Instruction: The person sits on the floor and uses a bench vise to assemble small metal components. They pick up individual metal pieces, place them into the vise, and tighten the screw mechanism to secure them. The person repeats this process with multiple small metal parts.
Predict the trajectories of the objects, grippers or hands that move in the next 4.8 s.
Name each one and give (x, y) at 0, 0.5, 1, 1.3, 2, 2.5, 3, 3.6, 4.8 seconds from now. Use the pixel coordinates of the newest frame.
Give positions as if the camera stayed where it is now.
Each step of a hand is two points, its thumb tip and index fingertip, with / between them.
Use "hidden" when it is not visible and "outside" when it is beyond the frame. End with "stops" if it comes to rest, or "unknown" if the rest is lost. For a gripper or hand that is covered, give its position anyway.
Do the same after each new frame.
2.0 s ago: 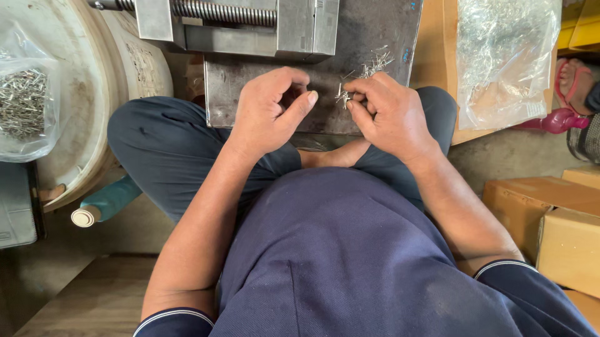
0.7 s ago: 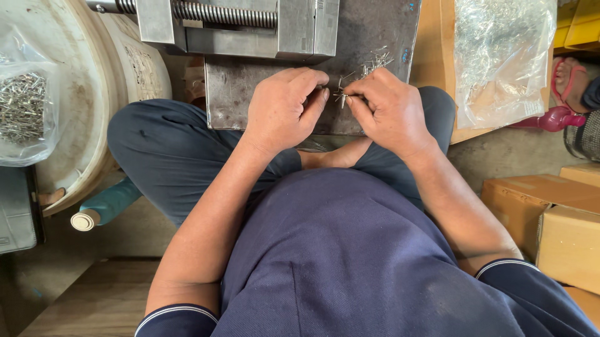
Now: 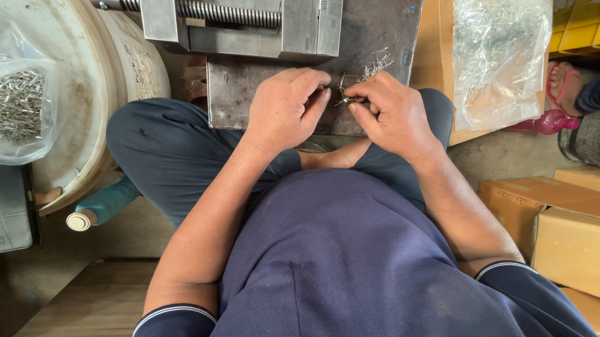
steel vise screw handle: (107, 4) (107, 4) (107, 4) (107, 4) (107, 4) (107, 4) (107, 4) (107, 4) (135, 6)
small metal pin: (344, 100) (345, 96) (343, 91) (344, 87) (341, 85) (339, 84) (357, 47) (345, 18) hidden
left hand: (327, 92)/(325, 82) (331, 100)/(330, 78) (331, 102)/(338, 79) (330, 98)/(334, 84) (336, 94)/(335, 86) (336, 89)/(336, 77) (339, 91)/(334, 77) (341, 91)/(333, 79) outside
right hand: (353, 107)/(352, 95) (354, 100)/(356, 96) (350, 85)/(348, 86) (358, 89)/(353, 81) (351, 89)/(353, 83) (344, 95)/(345, 81) (367, 46)/(373, 42) (351, 16)/(357, 11) (349, 85)/(358, 80)

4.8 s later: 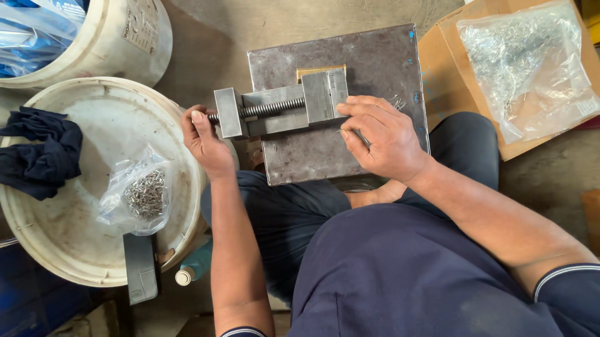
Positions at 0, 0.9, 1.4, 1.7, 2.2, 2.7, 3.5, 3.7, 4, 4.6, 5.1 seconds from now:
left hand: (194, 113)/(204, 105) (195, 133)/(188, 123) (191, 111)/(203, 107) (189, 107)/(203, 102) (188, 105)/(206, 108) (185, 142)/(195, 136) (311, 134)/(302, 132) stops
right hand: (345, 132)/(349, 127) (348, 132)/(353, 129) (348, 133)/(352, 130) (348, 132)/(352, 129) (346, 133)/(351, 130) (350, 112)/(354, 109) (327, 81)/(331, 77) (326, 81)/(330, 76) (327, 79)/(331, 75) (323, 84)/(325, 79) (364, 131)/(363, 125)

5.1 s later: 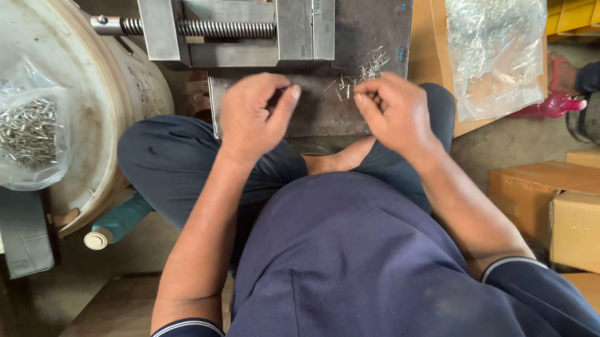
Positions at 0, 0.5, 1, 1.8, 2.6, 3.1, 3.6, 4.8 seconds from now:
small metal pin: hidden (339, 103) (332, 107) (332, 15) hidden hidden hidden hidden
small metal pin: hidden hidden hidden hidden hidden (337, 88) (324, 101) (333, 19)
left hand: (297, 88)/(288, 86) (312, 98)/(306, 94) (322, 112)/(321, 93) (325, 108)/(317, 89) (318, 104)/(313, 94) (318, 103)/(312, 91) (327, 113)/(314, 112) (329, 109)/(321, 96)
right hand: (358, 95)/(358, 87) (343, 108)/(343, 104) (342, 107)/(339, 107) (340, 14)/(345, 7) (366, 48)/(370, 39) (340, 88)/(343, 85) (332, 99)/(335, 96) (341, 17)/(344, 13)

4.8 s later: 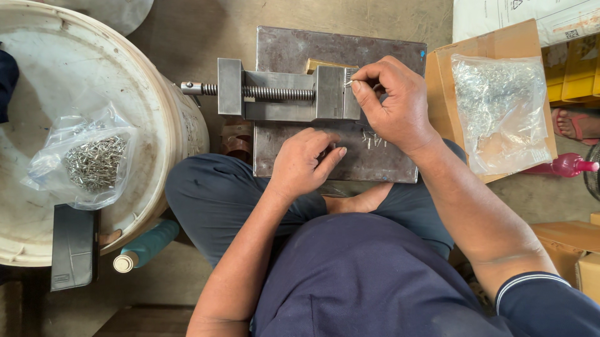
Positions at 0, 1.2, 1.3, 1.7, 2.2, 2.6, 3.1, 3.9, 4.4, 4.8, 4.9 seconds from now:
small metal pin: hidden hidden hidden (353, 131) (339, 147) (340, 150) (351, 89) (350, 88) hidden hidden hidden
left hand: (343, 152)/(336, 141) (334, 148)/(329, 139) (334, 148)/(329, 139) (343, 154)/(333, 140) (343, 157)/(336, 150) (339, 154)/(331, 157) (343, 157)/(335, 145) (342, 156)/(335, 146) (336, 155)/(331, 146) stops
right hand: (355, 83)/(358, 80) (360, 119)/(363, 115) (357, 121)/(361, 117) (356, 126)/(363, 125) (344, 142)/(349, 142) (347, 152)/(348, 146) (360, 91)/(365, 89) (355, 89)/(358, 85) (378, 128)/(379, 123) (367, 153)/(368, 149) (366, 154)/(367, 150)

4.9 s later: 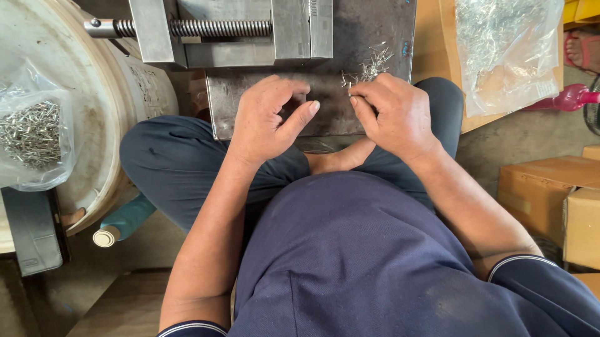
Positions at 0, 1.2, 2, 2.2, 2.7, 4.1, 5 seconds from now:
small metal pin: (350, 91) (319, 106) (319, 17) (315, 20) hidden hidden hidden
small metal pin: hidden hidden (341, 84) (341, 84) (341, 84) (329, 97) (318, 23)
left hand: (317, 105)/(307, 91) (320, 114)/(311, 113) (318, 109)/(311, 94) (318, 109)/(311, 94) (313, 106)/(306, 91) (319, 109)/(316, 86) (321, 108)/(315, 94)
right hand: (353, 99)/(355, 94) (326, 108)/(329, 100) (326, 14)/(329, 10) (327, 19)/(326, 12) (358, 85)/(359, 77) (344, 91)/(345, 96) (345, 40)/(353, 36)

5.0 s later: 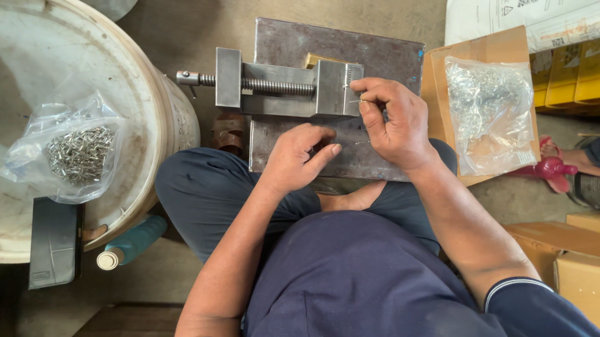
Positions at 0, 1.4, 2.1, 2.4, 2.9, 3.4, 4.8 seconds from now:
small metal pin: (348, 86) (352, 98) hidden hidden hidden hidden hidden
small metal pin: hidden hidden (354, 142) (354, 138) (353, 133) (347, 132) (336, 130)
right hand: (362, 100)/(368, 98) (354, 98)/(359, 98) (362, 149)/(362, 142) (351, 144)/(354, 143) (365, 137)/(364, 131) (350, 134)/(349, 128) (343, 134)/(344, 130)

